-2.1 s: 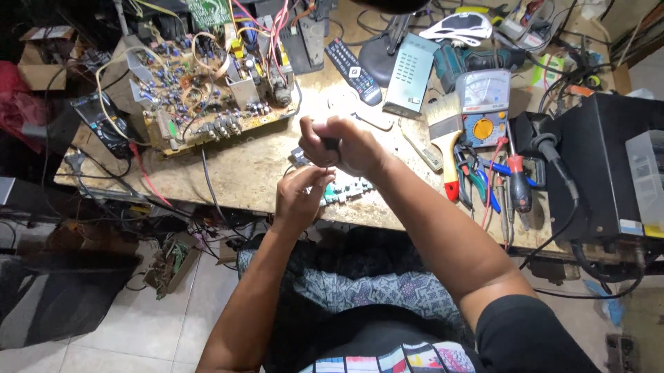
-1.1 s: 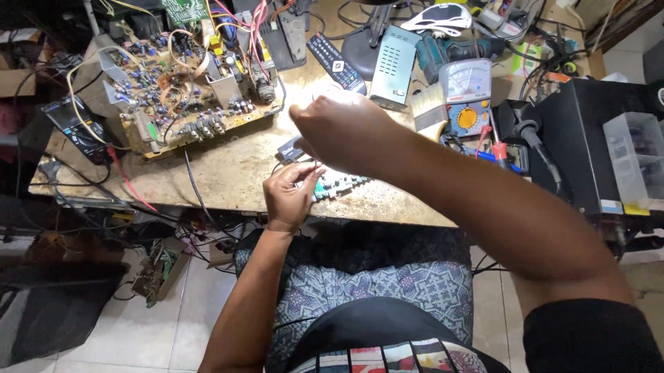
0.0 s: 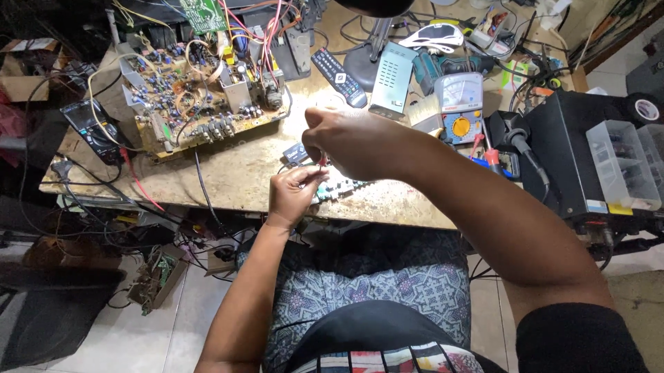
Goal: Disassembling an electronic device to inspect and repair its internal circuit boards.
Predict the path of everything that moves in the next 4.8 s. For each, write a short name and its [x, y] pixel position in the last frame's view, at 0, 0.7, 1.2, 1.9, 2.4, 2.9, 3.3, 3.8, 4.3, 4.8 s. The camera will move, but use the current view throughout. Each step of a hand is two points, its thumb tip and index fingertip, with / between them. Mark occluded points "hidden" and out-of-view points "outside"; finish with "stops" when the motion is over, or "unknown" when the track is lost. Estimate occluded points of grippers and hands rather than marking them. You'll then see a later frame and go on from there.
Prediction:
slim red and black screwdriver: [323, 160] [320, 145] [327, 144] [440, 113] [424, 155] [413, 169] [395, 160] stops
silver metal chassis with power cord: [328, 191] [328, 191] [328, 191] [328, 191] [328, 191] [328, 191] [328, 191] [337, 176] [331, 178] [332, 179]
left hand: [329, 174]/[328, 173] [328, 172]/[319, 177] [323, 185]/[318, 174] [370, 166]/[372, 163] [372, 162]/[369, 154] [386, 149]/[387, 146] [311, 166]/[306, 156] [326, 205]/[317, 198] [325, 206]/[316, 199] [323, 210]/[309, 197]
right hand: [332, 154]/[321, 156] [312, 170]/[316, 162] [326, 170]/[317, 161] [417, 136]/[420, 126] [437, 177]/[436, 170] [422, 186]/[422, 182] [407, 173]/[406, 168] [386, 180]/[389, 170] [347, 192]/[351, 189] [346, 193]/[349, 190]

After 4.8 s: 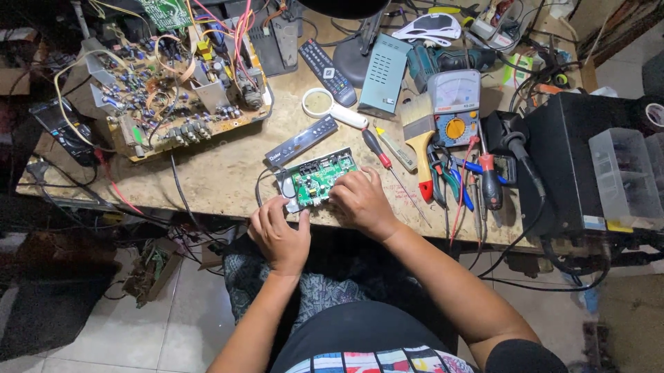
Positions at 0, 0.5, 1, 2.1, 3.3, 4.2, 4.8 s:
small green circuit board: [324, 179] [325, 183] [317, 184] [309, 184] [326, 179] [315, 175] [312, 168]
silver metal chassis with power cord: [315, 182] [317, 185] [311, 187] [309, 184] [319, 180] [308, 176] [304, 171]
left hand: [305, 215]/[289, 202] [280, 188]/[279, 177] [307, 208]/[290, 200] [311, 211]/[295, 207] [298, 211]/[282, 194] [294, 213]/[268, 168] [290, 205]/[259, 168]
right hand: [329, 198]/[332, 195] [329, 206]/[332, 201] [314, 183]/[312, 181] [298, 177]/[304, 182] [279, 194]/[265, 182] [329, 185]/[326, 182] [322, 182]/[325, 182]

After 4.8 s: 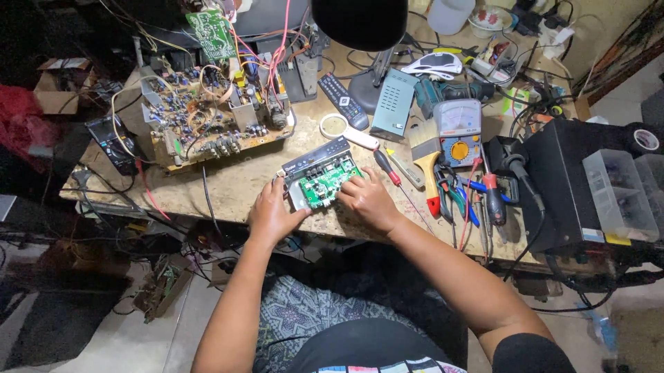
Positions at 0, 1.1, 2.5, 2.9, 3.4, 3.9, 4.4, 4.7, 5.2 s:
small green circuit board: [330, 183] [329, 186] [368, 185] [371, 186] [372, 185] [370, 186] stops
silver metal chassis with power cord: [322, 186] [322, 190] [302, 183] stops
left hand: [309, 217]/[282, 182] [306, 216]/[283, 180] [373, 222]/[338, 188] [374, 216]/[339, 179] [360, 212]/[336, 181] [370, 224]/[340, 185] [351, 189]/[349, 177] [345, 188]/[348, 179] [350, 193]/[341, 177]
right hand: [339, 197]/[342, 197] [335, 201]/[339, 205] [384, 187]/[382, 189] [386, 188]/[382, 189] [390, 185]/[384, 190] [381, 192]/[381, 194] [386, 186]/[383, 181] [391, 182]/[388, 175] [391, 183]/[387, 176]

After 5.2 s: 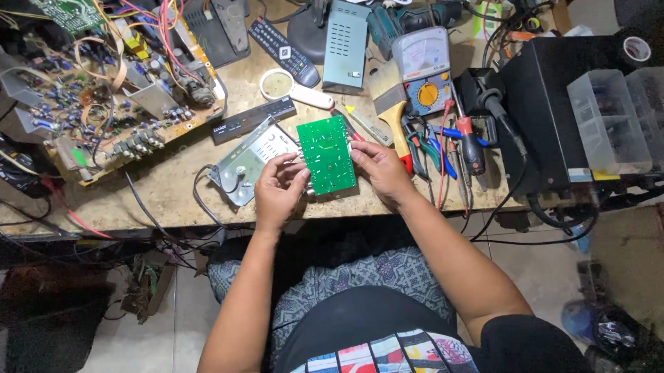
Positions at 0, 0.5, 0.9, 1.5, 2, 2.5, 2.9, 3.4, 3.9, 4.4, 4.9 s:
small green circuit board: [327, 155] [326, 159] [326, 163] [327, 164] [327, 165] [327, 165] [326, 165] [333, 173] [323, 150] [324, 142] [332, 163]
left hand: [309, 171]/[296, 154] [304, 171]/[294, 152] [303, 174]/[287, 149] [304, 176]/[291, 151] [306, 176]/[292, 152] [304, 176]/[291, 153] [305, 176]/[288, 148] [306, 178]/[298, 164] [285, 167]/[290, 168] [291, 170]/[290, 166] [293, 170]/[294, 165]
right hand: [355, 150]/[349, 141] [352, 154]/[347, 145] [352, 155]/[346, 148] [354, 158]/[348, 150] [354, 157]/[348, 149] [354, 158]/[348, 149] [353, 156]/[347, 149] [354, 151]/[351, 144] [364, 152]/[361, 140] [361, 156]/[363, 137] [358, 163]/[369, 157]

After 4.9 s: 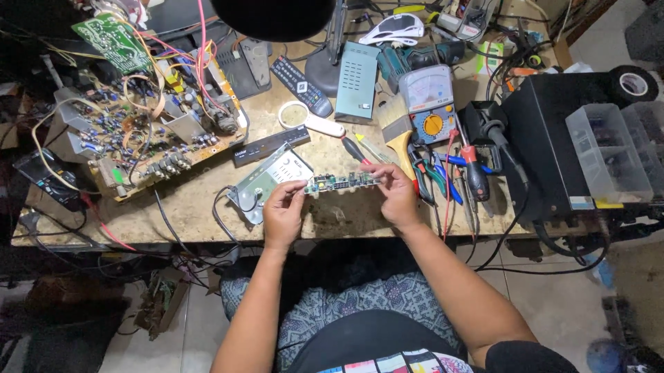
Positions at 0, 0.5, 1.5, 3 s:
small green circuit board: [340, 183] [341, 184] [332, 196] [346, 191]
white magnifying glass: [308, 119] [308, 119] [304, 121] [382, 166]
left hand: [303, 188]/[305, 184] [295, 188]/[302, 178] [312, 194]/[306, 183] [326, 201]/[314, 187]
right hand: [365, 184]/[375, 178] [371, 181]/[371, 177] [327, 134]/[326, 126] [375, 192]/[385, 179]

